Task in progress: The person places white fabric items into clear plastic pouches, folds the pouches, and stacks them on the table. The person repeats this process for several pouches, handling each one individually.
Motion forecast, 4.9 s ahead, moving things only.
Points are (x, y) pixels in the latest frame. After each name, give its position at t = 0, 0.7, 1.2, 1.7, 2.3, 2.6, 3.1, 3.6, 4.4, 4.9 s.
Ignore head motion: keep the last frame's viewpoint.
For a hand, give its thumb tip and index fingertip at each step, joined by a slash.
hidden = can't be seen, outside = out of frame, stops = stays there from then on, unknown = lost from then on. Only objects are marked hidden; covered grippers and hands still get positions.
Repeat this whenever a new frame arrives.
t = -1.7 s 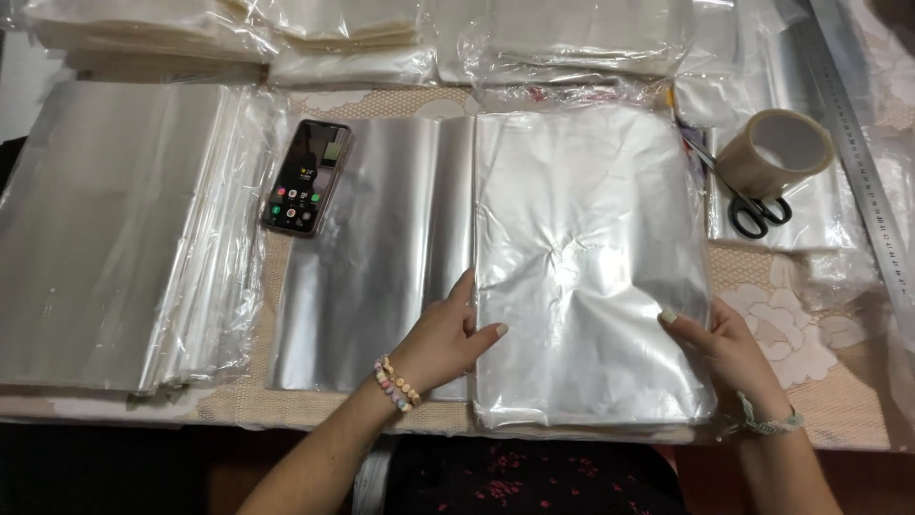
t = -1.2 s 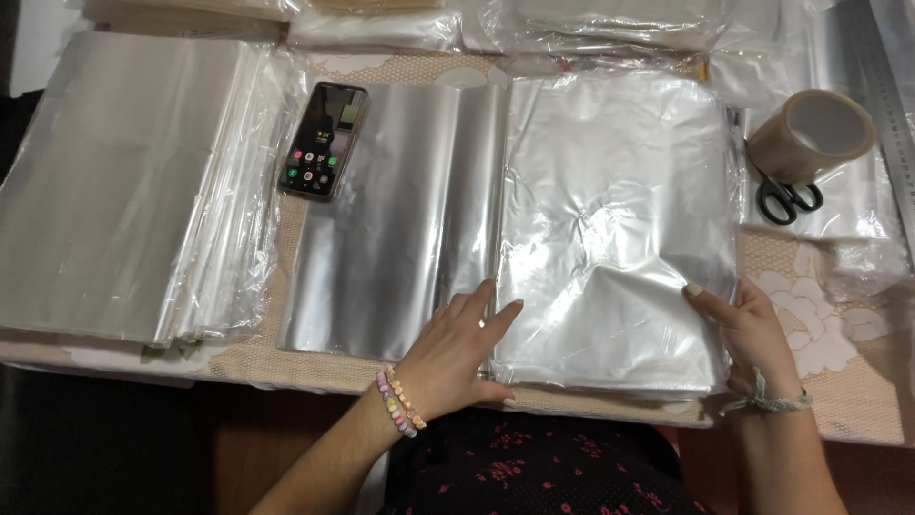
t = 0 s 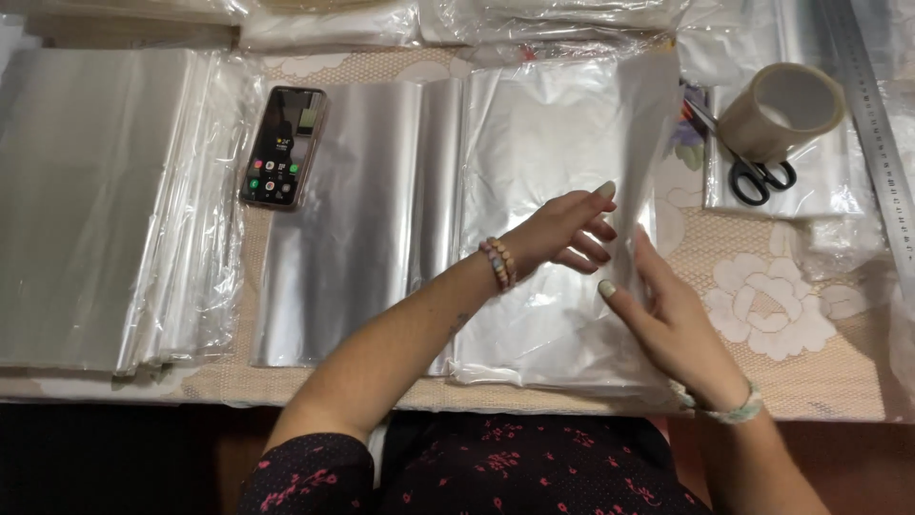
folded bundle of clear plastic sheets: (569, 225) (569, 223) (580, 222) (578, 225) (570, 224) (571, 227) (575, 226) (406, 230) (344, 230) (334, 226)
left hand: (610, 188)/(616, 208) (631, 206)/(624, 221) (609, 216)/(609, 223) (612, 212)/(610, 219) (593, 172)/(604, 182) (583, 186)/(594, 191) (628, 196)/(610, 179) (365, 145)/(376, 115) (257, 164)/(274, 127) (245, 166)/(262, 132)
right hand: (590, 287)/(619, 228) (607, 277)/(618, 234) (634, 260)/(665, 217) (633, 263)/(631, 211) (564, 276)/(583, 230) (623, 251)/(633, 204) (615, 232)/(622, 195) (492, 264)/(481, 261) (479, 258)/(460, 230) (476, 281)/(449, 270)

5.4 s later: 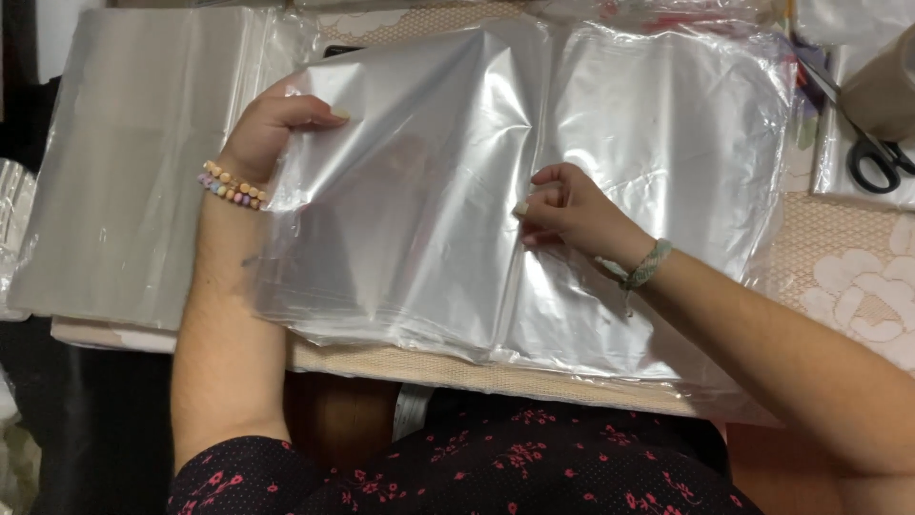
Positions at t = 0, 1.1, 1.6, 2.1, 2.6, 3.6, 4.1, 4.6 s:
folded bundle of clear plastic sheets: (412, 193) (481, 229) (692, 235) (721, 241) (753, 248) (570, 237) stops
left hand: (340, 117)/(344, 86) (385, 154)/(396, 107) (398, 166)/(383, 131) (318, 135)/(324, 93) (464, 179)/(532, 190) (565, 221)/(566, 164) (570, 208)/(510, 150) (539, 160)/(508, 149)
right hand: (521, 208)/(536, 186) (583, 177)/(590, 151) (696, 205)/(707, 179) unknown

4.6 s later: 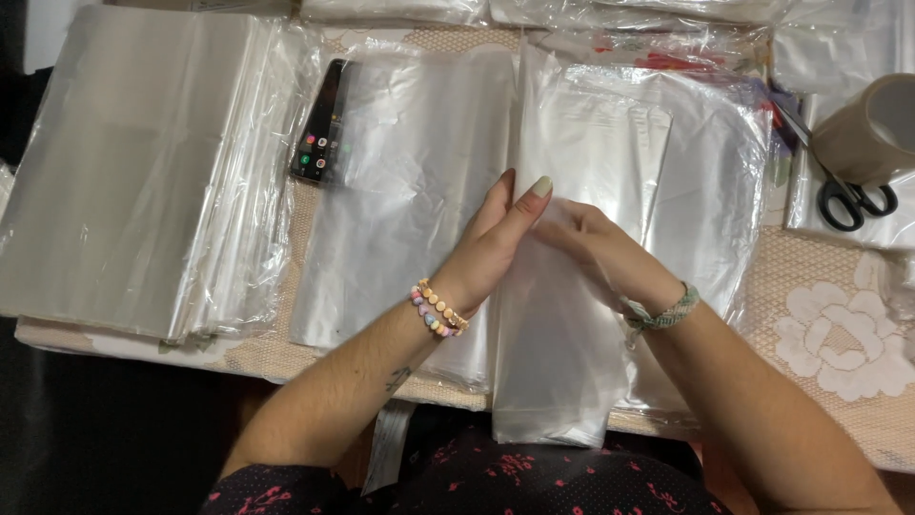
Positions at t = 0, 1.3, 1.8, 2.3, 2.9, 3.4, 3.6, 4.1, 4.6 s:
folded bundle of clear plastic sheets: (572, 257) (534, 236) (536, 235) (523, 252) stops
thin folded clear plastic sheet: hidden hidden (435, 221) (429, 221) (438, 218) (469, 187) (464, 187) (473, 186) (477, 190)
left hand: (544, 183)/(508, 170) (340, 198)/(319, 200) (341, 207)/(339, 190) (343, 202)/(342, 182) (488, 95)/(484, 86) (370, 87)/(384, 67) (370, 141)/(383, 125) (346, 161)/(361, 142) (338, 177)/(351, 163)
right hand: (499, 214)/(499, 213) (757, 236)/(799, 284) (562, 264)/(552, 210) (514, 145)/(526, 140) (515, 132)/(523, 121) (567, 102)/(558, 92) (566, 105)/(574, 84) (600, 104)/(617, 84) (651, 124)/(657, 120)

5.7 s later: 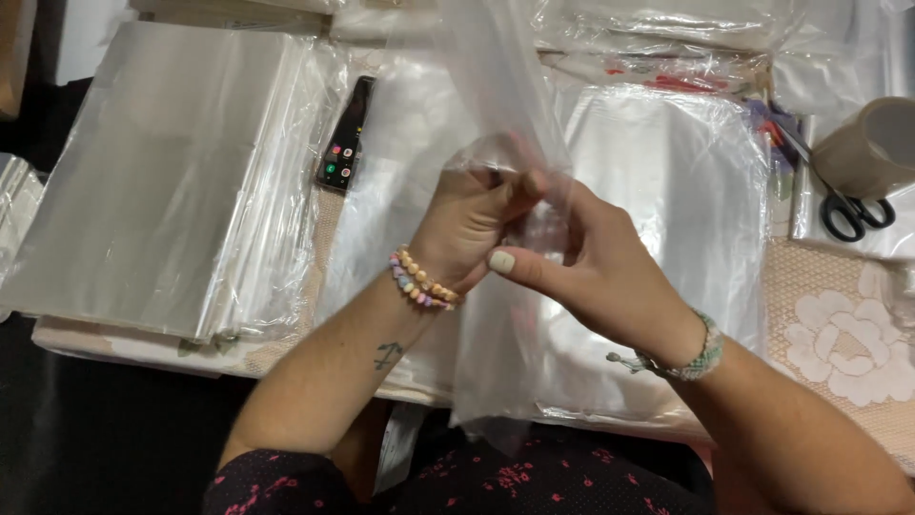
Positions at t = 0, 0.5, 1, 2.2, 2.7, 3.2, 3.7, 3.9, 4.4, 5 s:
thin folded clear plastic sheet: (512, 207) (592, 235) (548, 241) (538, 244) (529, 239) stops
left hand: (535, 181)/(523, 193) (590, 194)/(580, 218) (338, 161)/(329, 140) (365, 163)/(361, 144) (355, 149)/(358, 133) (385, 148)/(392, 147) (503, 183)/(537, 150) (419, 220)/(377, 157) (386, 287)/(377, 240) (404, 288)/(346, 237)
right hand: (504, 248)/(508, 201) (678, 183)/(635, 186) (852, 264)/(811, 237) (657, 245)/(663, 215) (530, 298)/(533, 243) (538, 227)/(539, 217) (581, 212)/(572, 212) (568, 218)/(559, 218) (385, 216)/(399, 233) (365, 217)/(380, 222)

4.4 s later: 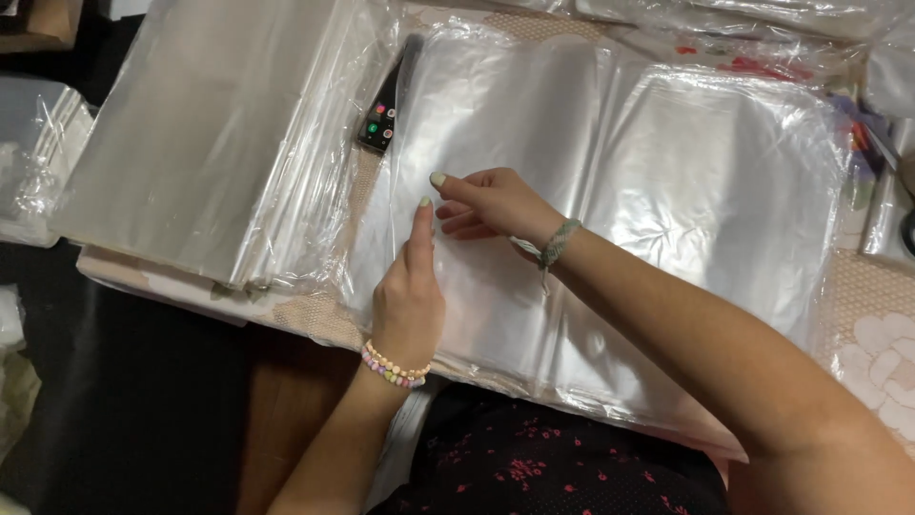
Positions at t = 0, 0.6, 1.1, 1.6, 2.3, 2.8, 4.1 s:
thin folded clear plastic sheet: (572, 222) (576, 220) (605, 229) (607, 234) (614, 234) (592, 221) (592, 221)
left hand: (424, 256)/(421, 206) (442, 258)/(389, 200) (507, 252)/(513, 200) (543, 278)/(528, 200) (578, 280)/(591, 222) (539, 250)/(537, 194) outside
right hand: (432, 181)/(441, 202) (408, 182)/(422, 188) (668, 205)/(664, 231) (808, 293)/(786, 301) (807, 300)/(835, 275) (800, 307)/(812, 287) (811, 15)/outside

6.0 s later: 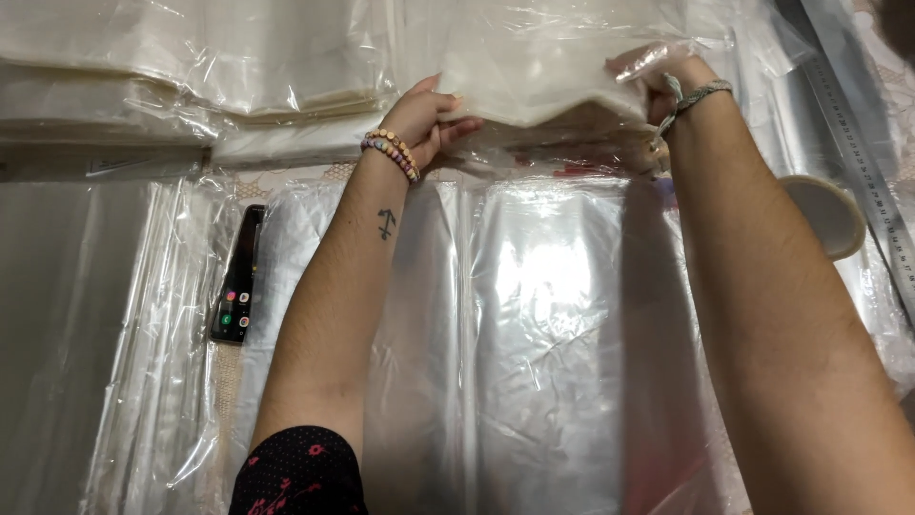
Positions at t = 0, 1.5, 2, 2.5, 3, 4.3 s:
wrapped pack of clear plastic bags: (550, 54) (445, 409) (341, 421) (351, 477) (403, 397) (454, 350)
left hand: (456, 103)/(446, 80) (339, 396)/(352, 360) (254, 432)/(264, 351) (372, 376)/(388, 307) (376, 278)/(349, 286) (340, 332)/(349, 314)
right hand: (624, 75)/(630, 70) (557, 486)/(551, 448) (499, 480)/(491, 446) (463, 408)/(451, 375) (535, 341)/(518, 333) (517, 241)/(537, 245)

